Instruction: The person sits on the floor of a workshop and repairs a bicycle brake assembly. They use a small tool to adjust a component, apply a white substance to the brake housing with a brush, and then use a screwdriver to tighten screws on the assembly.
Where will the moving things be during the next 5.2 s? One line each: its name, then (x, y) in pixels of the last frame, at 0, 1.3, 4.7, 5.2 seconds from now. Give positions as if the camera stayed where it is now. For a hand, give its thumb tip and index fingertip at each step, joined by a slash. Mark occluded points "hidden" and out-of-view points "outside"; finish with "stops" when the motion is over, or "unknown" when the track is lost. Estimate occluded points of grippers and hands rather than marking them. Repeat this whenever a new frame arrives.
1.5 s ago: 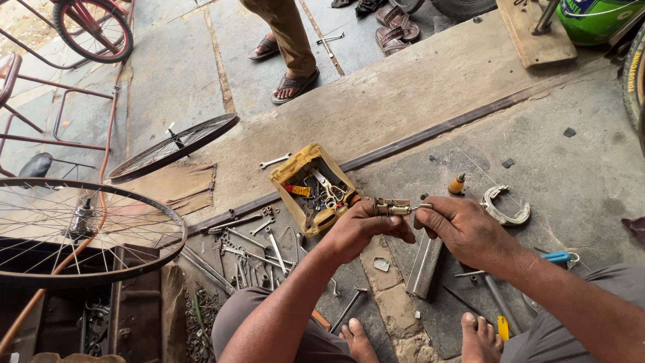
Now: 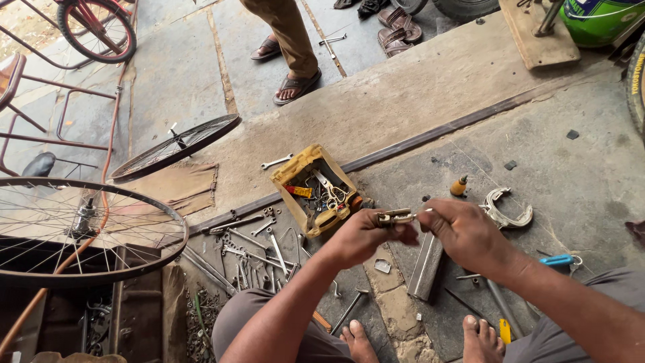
left hand: (406, 227)/(416, 232) (397, 226)/(403, 216) (365, 211)/(370, 203) (393, 216)/(399, 209)
right hand: (421, 213)/(433, 226) (421, 209)/(427, 238) (393, 181)/(390, 196) (425, 197)/(425, 222)

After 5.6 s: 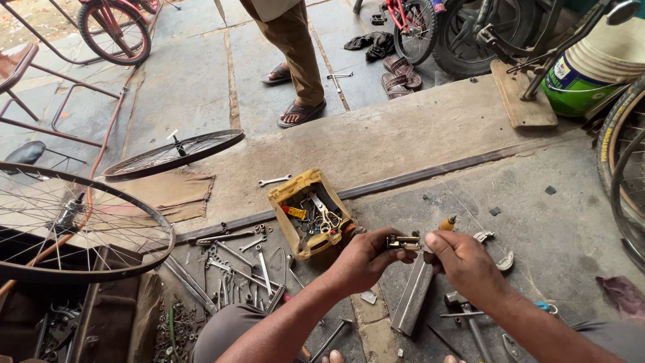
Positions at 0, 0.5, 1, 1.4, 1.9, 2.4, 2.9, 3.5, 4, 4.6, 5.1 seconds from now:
brass lock cylinder mechanism: (403, 242) (403, 242) (399, 240) (402, 240) (395, 242) (401, 235) (400, 240) (399, 239) (397, 240) (394, 249) (398, 255)
left hand: (403, 252)/(407, 247) (402, 254)/(406, 246) (399, 251)/(406, 242) (398, 247)/(393, 245) (395, 252)/(399, 250) (393, 245)/(393, 243) (396, 249)/(394, 246) (396, 251)/(395, 248) (393, 254)/(391, 252) (391, 260)/(393, 259) (401, 264)/(405, 267)
right hand: (430, 236)/(431, 259) (432, 235)/(431, 262) (425, 239)/(420, 259) (430, 236)/(428, 264) (418, 248)/(421, 252) (429, 222)/(428, 243) (430, 223)/(427, 227) (431, 226)/(433, 236) (431, 232)/(433, 245) (419, 254)/(429, 264) (422, 258)/(431, 270)

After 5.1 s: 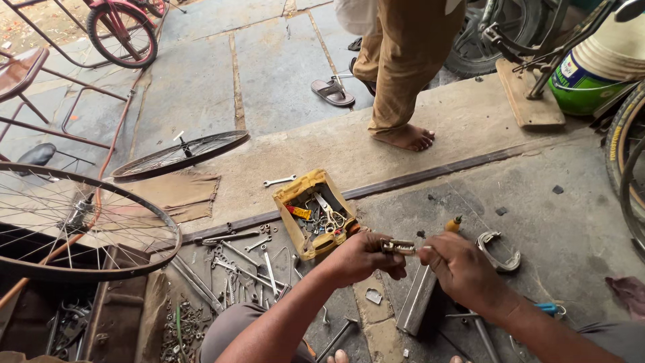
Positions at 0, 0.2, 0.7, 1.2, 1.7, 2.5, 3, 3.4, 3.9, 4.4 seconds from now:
brass lock cylinder mechanism: (399, 247) (404, 243) (396, 249) (397, 254) (402, 252) (393, 253) (395, 253) (395, 254) (391, 253) (388, 255)
small flat metal key: (423, 249) (425, 244) (417, 250) (420, 257) (420, 254) (419, 260) (421, 260) (415, 258) (413, 259) (411, 264)
right hand: (423, 250)/(432, 262) (426, 239)/(429, 264) (422, 247)/(422, 256) (422, 259)/(425, 259) (426, 252)/(427, 264) (419, 266)/(425, 267) (419, 266)/(429, 272) (417, 260)/(423, 270) (411, 262)/(425, 271) (409, 269)/(423, 269)

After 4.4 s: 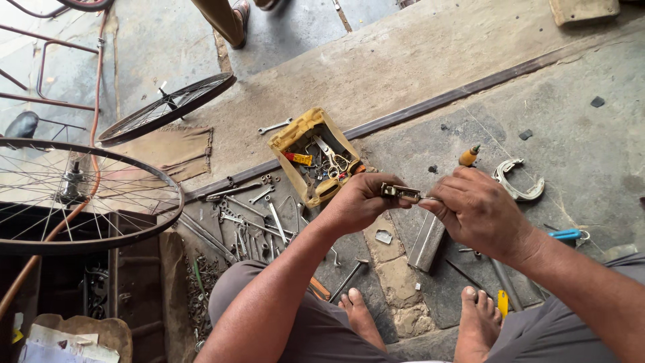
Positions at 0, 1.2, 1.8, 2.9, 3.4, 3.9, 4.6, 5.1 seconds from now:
small flat metal key: (426, 200) (424, 204) (423, 197) (424, 188) (428, 187) stops
right hand: (423, 205)/(439, 204) (420, 209)/(433, 210) (424, 196)/(431, 223) (424, 204)/(426, 188) (427, 197)/(429, 186) (436, 187)/(431, 205) (436, 188)/(432, 204) (426, 199)/(429, 193)

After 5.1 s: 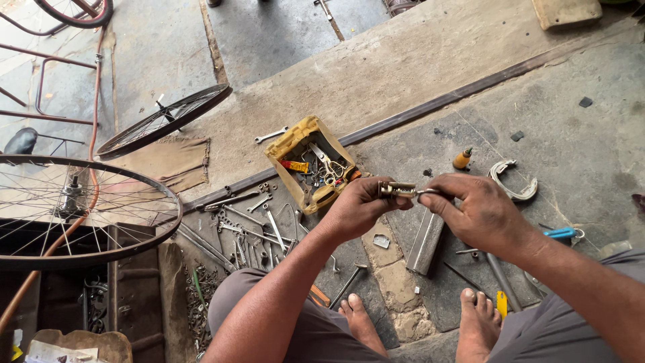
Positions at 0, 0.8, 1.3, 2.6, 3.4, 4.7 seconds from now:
right hand: (422, 200)/(425, 194) (423, 199)/(432, 202) (430, 192)/(426, 206) (438, 184)/(432, 199) (435, 186)/(429, 205) (439, 187)/(434, 210)

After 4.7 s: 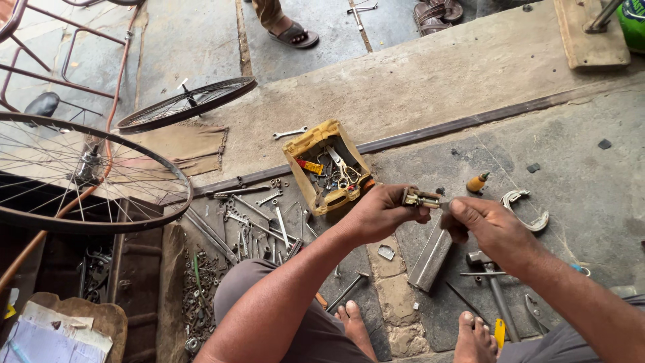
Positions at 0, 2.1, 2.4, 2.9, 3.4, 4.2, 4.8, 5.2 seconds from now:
brass lock cylinder mechanism: (421, 200) (425, 194) (424, 186) (423, 193) (422, 190) (425, 187) (420, 200) (430, 211)
left hand: (426, 211)/(430, 208) (417, 206)/(421, 194) (416, 201)/(420, 195) (418, 203)/(427, 186) (416, 203)/(422, 200) (426, 202)/(432, 203) (424, 213)/(429, 212) (431, 221)/(427, 216)

